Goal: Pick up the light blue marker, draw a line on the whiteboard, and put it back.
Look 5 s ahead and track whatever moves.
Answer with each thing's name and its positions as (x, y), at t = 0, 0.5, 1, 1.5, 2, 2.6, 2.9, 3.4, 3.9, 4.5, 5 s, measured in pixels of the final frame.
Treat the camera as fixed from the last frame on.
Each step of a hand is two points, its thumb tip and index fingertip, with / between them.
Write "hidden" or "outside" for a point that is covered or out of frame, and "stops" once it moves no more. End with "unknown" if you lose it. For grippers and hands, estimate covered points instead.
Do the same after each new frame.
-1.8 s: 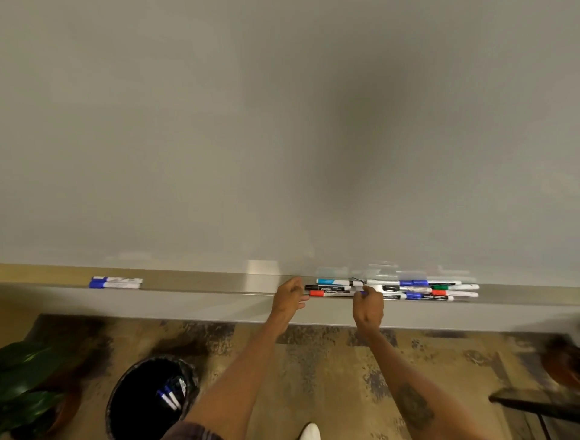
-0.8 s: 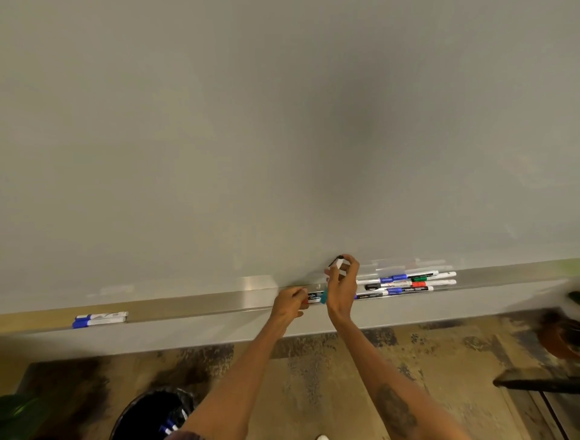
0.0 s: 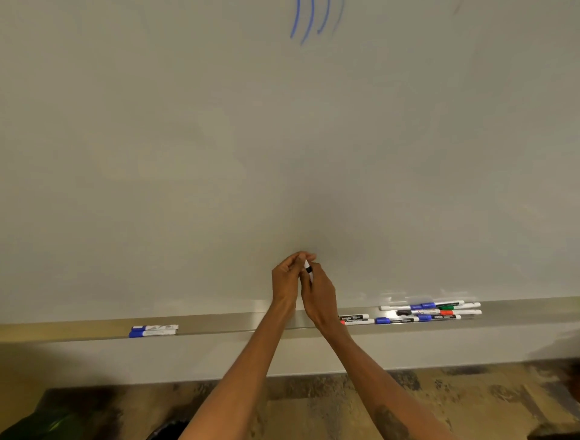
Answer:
light blue marker: (310, 274) (315, 261) (353, 147) (403, 75) outside outside (382, 67) (324, 146) (262, 201) (216, 239) (180, 309)
left hand: (303, 258)/(310, 257) (286, 224)/(294, 223) (304, 136)/(300, 125) (264, 24)/outside (261, 35)/outside (263, 35)/(269, 13) (264, 36)/(269, 18) (251, 86)/(249, 69) (198, 185)/(205, 176) (147, 242)/(158, 234) (104, 324)/(116, 313)
right hand: (304, 270)/(303, 266) (309, 253)/(305, 256) (360, 127)/(354, 115) (415, 39)/(387, 36) outside outside (376, 38)/(381, 17) (315, 131)/(308, 122) (250, 203)/(239, 197) (184, 250)/(179, 247) (147, 321)/(137, 326)

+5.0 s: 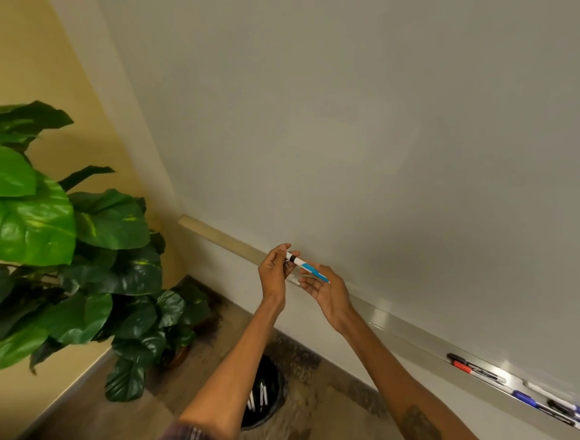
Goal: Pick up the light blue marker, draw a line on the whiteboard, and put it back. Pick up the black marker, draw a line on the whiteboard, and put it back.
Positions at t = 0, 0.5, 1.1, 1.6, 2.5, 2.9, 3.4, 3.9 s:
light blue marker: (307, 268) (280, 348) (258, 394) (258, 394) (258, 394) (258, 394) (258, 394) hidden
black marker: (476, 367) (476, 367) (476, 367) (476, 367) (476, 367) (472, 362) (444, 337) (430, 303)
left hand: (283, 252)/(291, 248) (240, 318)/(244, 317) (228, 341)/(233, 340) (312, 335)/(317, 335) (457, 367)/(447, 348) (463, 358)/(470, 351) (441, 319)/(442, 319) (437, 291)/(442, 289)
right hand: (314, 266)/(305, 266) (274, 357)/(271, 352) (254, 357)/(260, 364) (332, 353)/(327, 352) (505, 393)/(517, 379) (506, 378)/(509, 371) (470, 348)/(464, 355) (438, 300)/(431, 294)

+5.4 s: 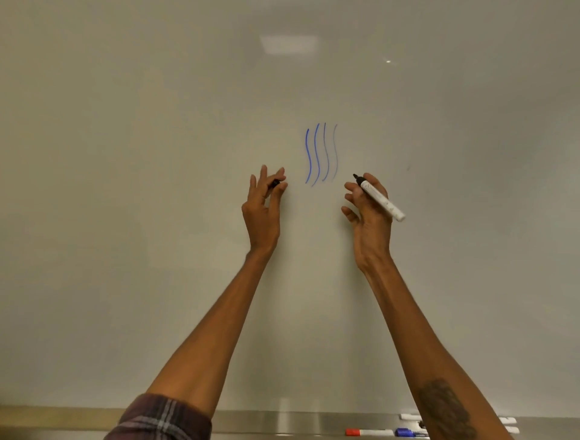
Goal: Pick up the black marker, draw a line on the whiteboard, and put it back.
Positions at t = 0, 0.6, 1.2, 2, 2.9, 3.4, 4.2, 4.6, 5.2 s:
black marker: (379, 198) (362, 169) (354, 203) (363, 209) (265, 262) (240, 280) (174, 366) (168, 398) (169, 408)
left hand: (283, 185)/(283, 178) (269, 162)/(268, 144) (270, 164)/(272, 153) (271, 167)/(276, 162) (227, 247)/(233, 241) (206, 267)/(214, 260) (142, 354)/(146, 352) (136, 391)/(141, 388) (139, 422)/(144, 422)
right hand: (359, 191)/(361, 179) (353, 161)/(353, 151) (345, 192)/(346, 182) (351, 202)/(346, 194) (258, 259)/(251, 254) (230, 279)/(227, 274) (180, 375)/(176, 366) (179, 399)/(177, 394) (184, 405)/(181, 405)

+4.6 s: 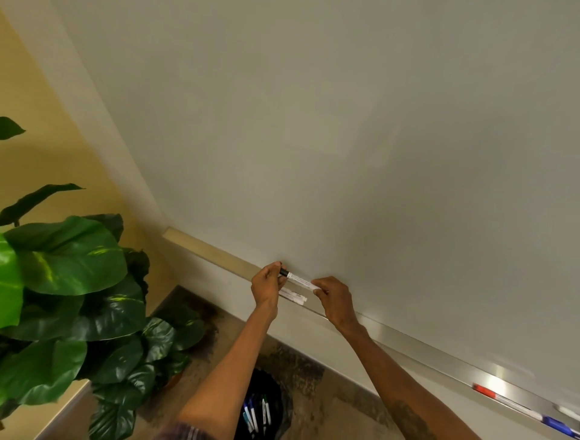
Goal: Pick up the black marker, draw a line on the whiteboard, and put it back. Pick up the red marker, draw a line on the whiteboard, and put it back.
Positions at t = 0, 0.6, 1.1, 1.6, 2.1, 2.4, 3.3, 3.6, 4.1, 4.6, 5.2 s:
black marker: (301, 281) (295, 284) stops
red marker: (507, 402) (507, 402) (507, 402) (507, 402) (507, 402) (507, 402) (509, 402) (505, 394) (499, 365) (511, 326) outside
left hand: (279, 268)/(282, 266) (273, 288)/(275, 288) (279, 310)/(278, 310) (283, 316)/(283, 315) (344, 339)/(342, 336) (411, 365)/(409, 362) (479, 390)/(476, 385) (479, 382)/(477, 377) (486, 342)/(488, 339) (499, 299)/(510, 300) outside
right hand: (316, 291)/(313, 284) (312, 291)/(308, 288) (299, 301)/(303, 293) (317, 308)/(311, 299) (384, 349)/(377, 338) (467, 386)/(459, 371) (525, 414)/(514, 399) (519, 406)/(509, 397) (491, 359)/(481, 349) (512, 317)/(498, 317) outside

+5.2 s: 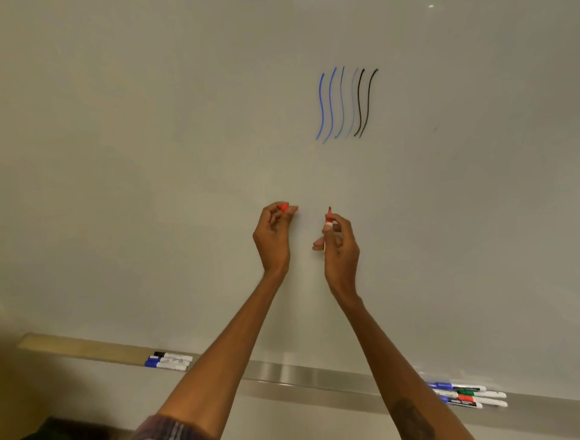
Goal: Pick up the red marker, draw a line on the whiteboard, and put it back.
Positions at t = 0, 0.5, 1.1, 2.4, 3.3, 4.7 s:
red marker: (328, 230) (381, 176) (393, 123) (387, 181) (285, 238) (202, 325)
left hand: (292, 209)/(288, 206) (281, 136)/(279, 120) (285, 132)/(289, 119) (283, 132)/(284, 117) (242, 219)/(250, 213) (177, 316)/(182, 311)
right hand: (331, 226)/(328, 216) (376, 163)/(366, 154) (388, 109)/(392, 99) (378, 170)/(377, 162) (283, 235)/(275, 229) (208, 335)/(205, 327)

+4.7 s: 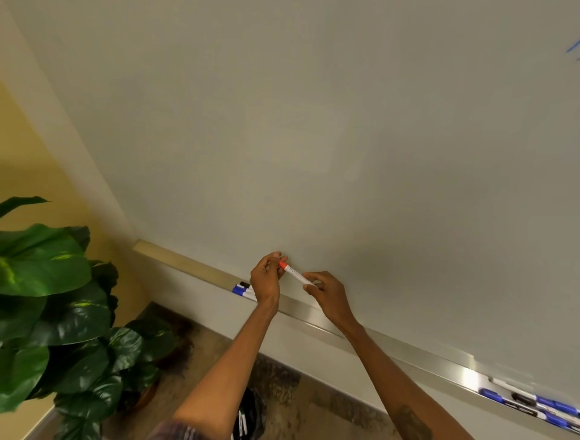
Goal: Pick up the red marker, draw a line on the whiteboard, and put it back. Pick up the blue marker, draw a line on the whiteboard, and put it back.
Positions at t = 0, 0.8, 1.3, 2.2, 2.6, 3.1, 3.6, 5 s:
red marker: (299, 276) (292, 311) stops
blue marker: (511, 404) (511, 404) (511, 404) (511, 404) (511, 404) (504, 403) (476, 376) (427, 299)
left hand: (276, 262)/(281, 257) (262, 315)/(264, 316) (263, 325)/(264, 326) (398, 353)/(400, 355) (450, 378)/(456, 379) (462, 381)/(468, 382) (462, 362)/(464, 357) (429, 285)/(440, 289)
right hand: (306, 288)/(303, 279) (305, 315)/(300, 311) (302, 316)/(297, 306) (451, 371)/(446, 359) (520, 411)/(515, 397) (514, 408)/(505, 391) (487, 379)/(477, 370) (435, 297)/(432, 292)

